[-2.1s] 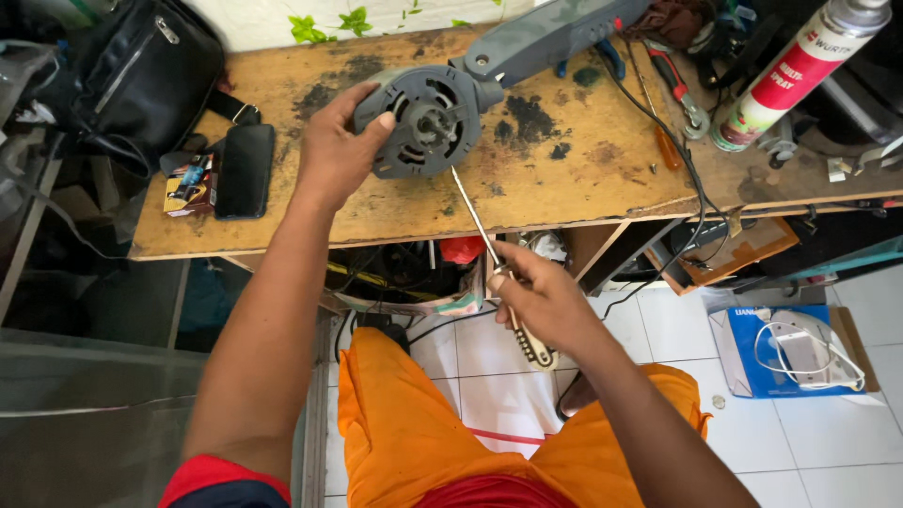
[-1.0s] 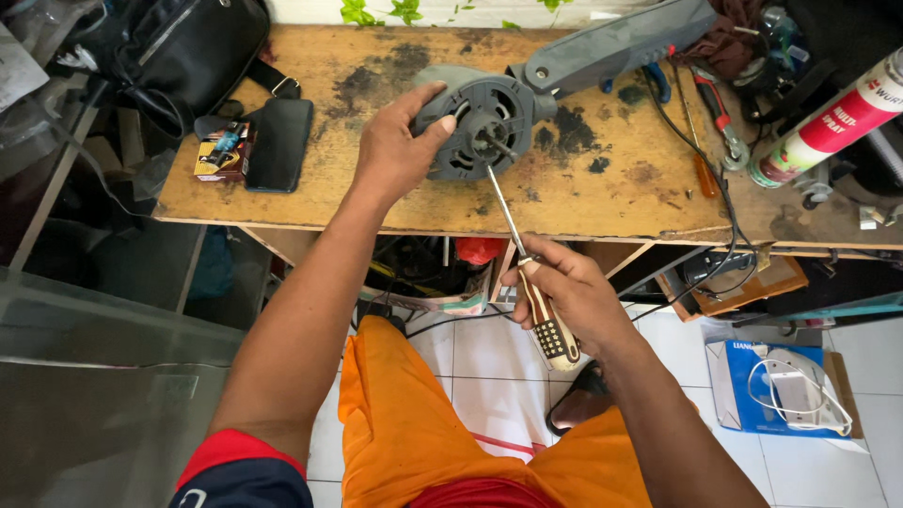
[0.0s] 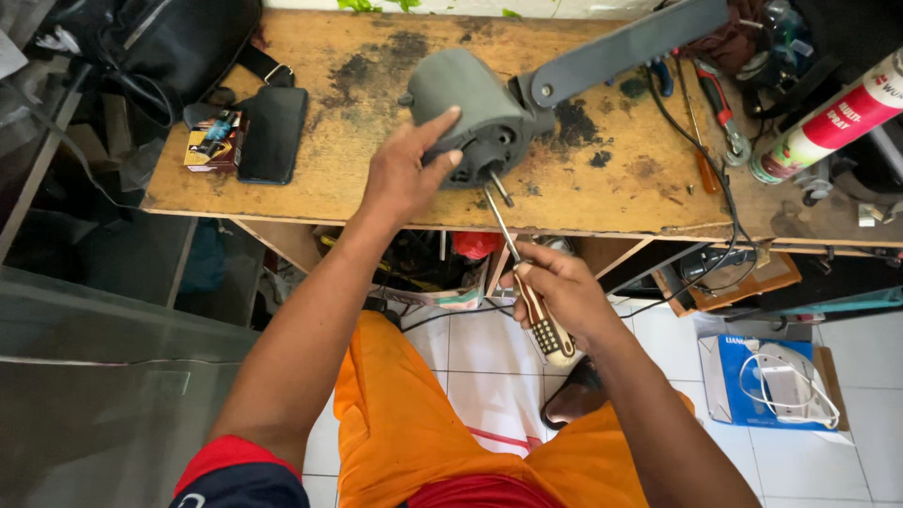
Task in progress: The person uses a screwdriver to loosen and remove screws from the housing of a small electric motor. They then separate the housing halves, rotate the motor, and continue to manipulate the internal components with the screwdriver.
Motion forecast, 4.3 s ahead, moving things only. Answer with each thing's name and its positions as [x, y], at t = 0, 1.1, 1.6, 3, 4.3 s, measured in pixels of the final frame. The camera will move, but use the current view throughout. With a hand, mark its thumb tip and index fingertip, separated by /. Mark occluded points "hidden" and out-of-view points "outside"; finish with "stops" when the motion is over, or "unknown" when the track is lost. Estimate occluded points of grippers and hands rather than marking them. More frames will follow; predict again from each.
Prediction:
grey fan motor with support arm: [477, 116] [478, 122] [475, 116] [468, 88] [467, 86]
screwdriver with cream and brown handle: [523, 274] [522, 273] [508, 282] [577, 187] [553, 164]
left hand: [456, 158]/[454, 111] [484, 110]/[465, 74] [463, 159]/[433, 160] [427, 77]/[414, 122] [426, 75]/[417, 119]
right hand: [524, 270]/[513, 245] [521, 268]/[508, 250] [510, 300]/[505, 269] [619, 208]/[612, 189] [586, 203]/[587, 187]

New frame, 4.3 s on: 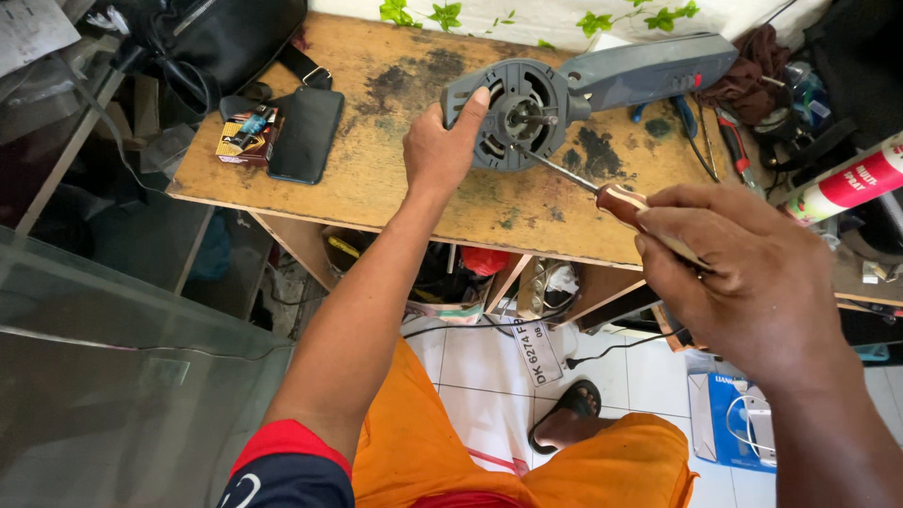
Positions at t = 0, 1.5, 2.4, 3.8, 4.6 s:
screwdriver with cream and brown handle: [612, 199] [607, 189] [609, 135] [611, 133] [581, 123]
right hand: [642, 239]/[644, 224] [641, 245]/[640, 208] [634, 111]/[656, 107] [663, 61]/[695, 24] [585, 108]/[652, 104]

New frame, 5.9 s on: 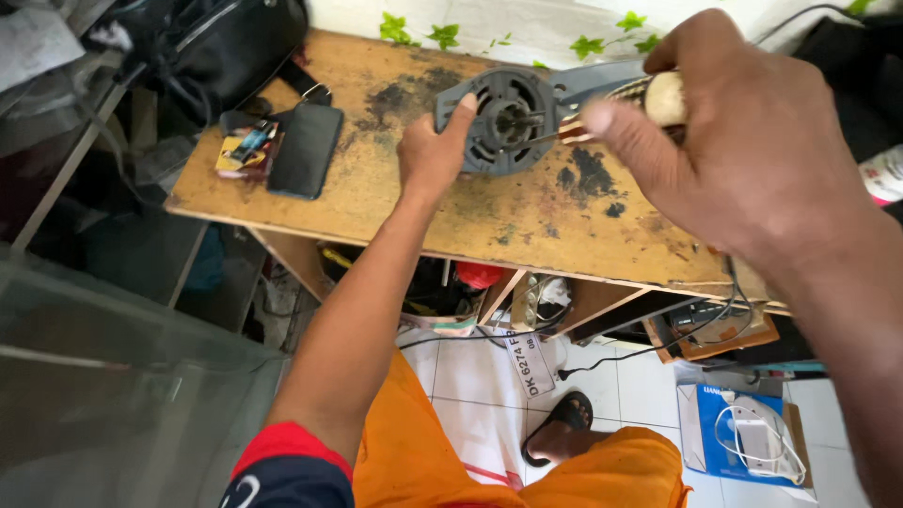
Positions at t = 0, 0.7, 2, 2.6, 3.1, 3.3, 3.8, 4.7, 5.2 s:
grey fan motor with support arm: [504, 120] [504, 123] [506, 126] [505, 129] [505, 128] [504, 130] [503, 137] [495, 150] [495, 151]
screwdriver with cream and brown handle: [581, 127] [593, 161] [601, 178] [602, 189] [598, 191] [602, 206] [600, 227] [546, 298] [540, 305]
left hand: [470, 101]/[443, 146] [473, 107]/[442, 149] [475, 112]/[449, 154] [475, 118]/[449, 158] [475, 118]/[453, 155] [473, 122]/[455, 156] [475, 133]/[455, 165] [491, 190]/[460, 201] [485, 190]/[455, 200]
right hand: [592, 116]/[657, 70] [632, 205]/[625, 111] [595, 242]/[647, 100] [636, 235]/[634, 153] [648, 248]/[620, 161] [613, 218]/[665, 226] [603, 243]/[644, 252] [540, 296]/[538, 300] [529, 285]/[523, 301]

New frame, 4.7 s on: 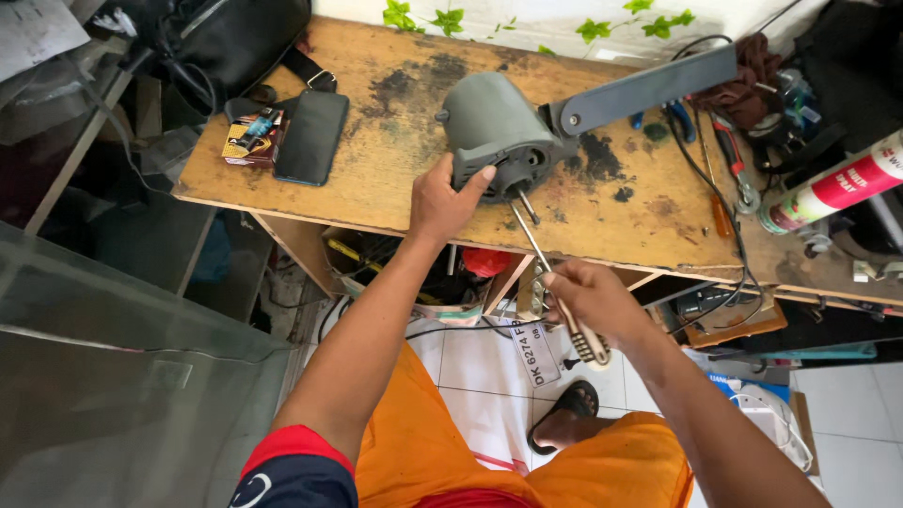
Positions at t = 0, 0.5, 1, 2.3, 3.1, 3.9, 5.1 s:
left hand: [498, 173]/[466, 185] [491, 173]/[460, 184] [487, 170]/[463, 184] [488, 173]/[458, 184] [497, 227]/[487, 242] [560, 285]/[555, 291] [546, 262]/[550, 274]
right hand: [546, 280]/[545, 284] [535, 270]/[530, 285] [529, 263]/[530, 273] [525, 246]/[519, 263] [517, 256]/[526, 258] [551, 245]/[559, 262] [584, 335]/[573, 324]

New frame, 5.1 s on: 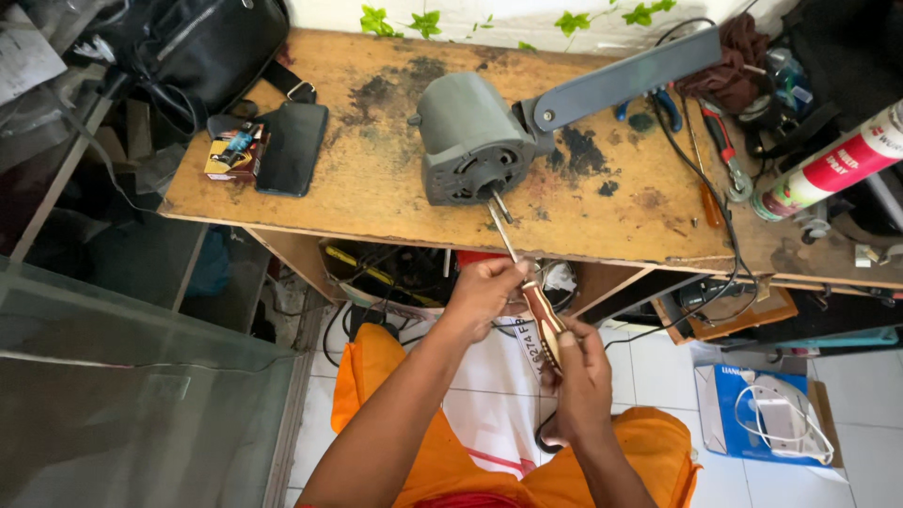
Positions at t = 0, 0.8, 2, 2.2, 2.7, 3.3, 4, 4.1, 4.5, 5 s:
screwdriver with cream and brown handle: [531, 288] [528, 289] [528, 301] [536, 305] [546, 292] [535, 274] [550, 267] [557, 259] [586, 209] [571, 207]
left hand: [528, 263]/[534, 275] [526, 266]/[529, 271] [457, 197]/[435, 175] [453, 191]/[436, 174] [434, 149]/[426, 153] [436, 148]/[427, 147] [440, 162]/[427, 150] [439, 161]/[428, 152] [439, 157]/[430, 153] [439, 151]/[430, 151]
right hand: [566, 336]/[556, 324] [573, 339]/[554, 328] [555, 348]/[542, 327] [551, 361]/[542, 327] [557, 338]/[560, 297] [547, 322]/[549, 278] [572, 314]/[566, 265] [580, 313]/[578, 267] [614, 219]/[665, 199] [594, 231]/[641, 188]

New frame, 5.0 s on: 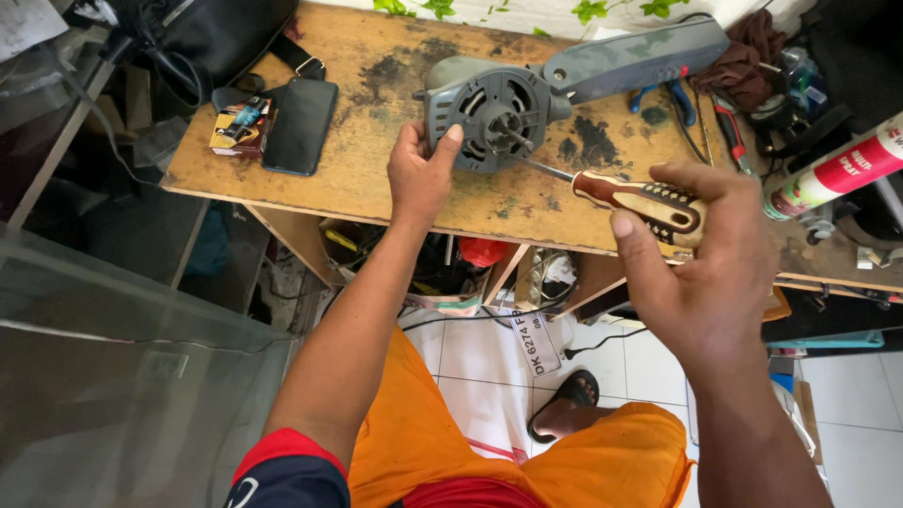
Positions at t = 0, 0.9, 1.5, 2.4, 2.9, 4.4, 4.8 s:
screwdriver with cream and brown handle: [600, 189] [583, 194] [578, 192] [576, 189] stops
left hand: [455, 131]/[445, 131] [452, 124]/[443, 123] [453, 122]/[443, 120] [452, 124]/[441, 118] [451, 121]/[442, 120] [451, 123]/[439, 112] [452, 122]/[438, 112]
right hand: [622, 215]/[673, 172] [604, 229]/[628, 201] [605, 235]/[623, 207] [597, 226]/[619, 196] [606, 220]/[626, 188] [595, 230]/[619, 151] [611, 238]/[616, 139]

